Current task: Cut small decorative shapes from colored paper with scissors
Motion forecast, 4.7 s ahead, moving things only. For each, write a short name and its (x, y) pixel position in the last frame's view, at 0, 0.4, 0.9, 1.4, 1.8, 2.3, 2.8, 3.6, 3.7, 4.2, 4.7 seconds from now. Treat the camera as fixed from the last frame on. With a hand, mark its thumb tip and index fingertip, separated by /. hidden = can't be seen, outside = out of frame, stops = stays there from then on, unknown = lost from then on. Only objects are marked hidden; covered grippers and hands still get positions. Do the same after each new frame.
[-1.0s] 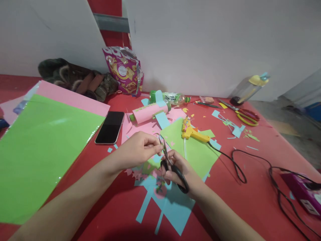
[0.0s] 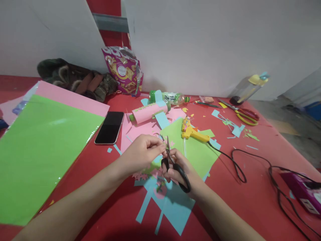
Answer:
black-handled scissors: (171, 163) (172, 162) (172, 162) (172, 162) (172, 162) (172, 163) (171, 164) (171, 165) (171, 165) (170, 163) (175, 158)
right hand: (168, 171)/(168, 160) (168, 169)/(167, 158) (168, 168)/(168, 158) (168, 169)/(168, 159) (167, 169)/(168, 160) (166, 169)/(168, 161) (164, 169)/(167, 161) (164, 169)/(167, 161) (164, 169)/(167, 161) (164, 169)/(167, 159) (171, 162)/(173, 153)

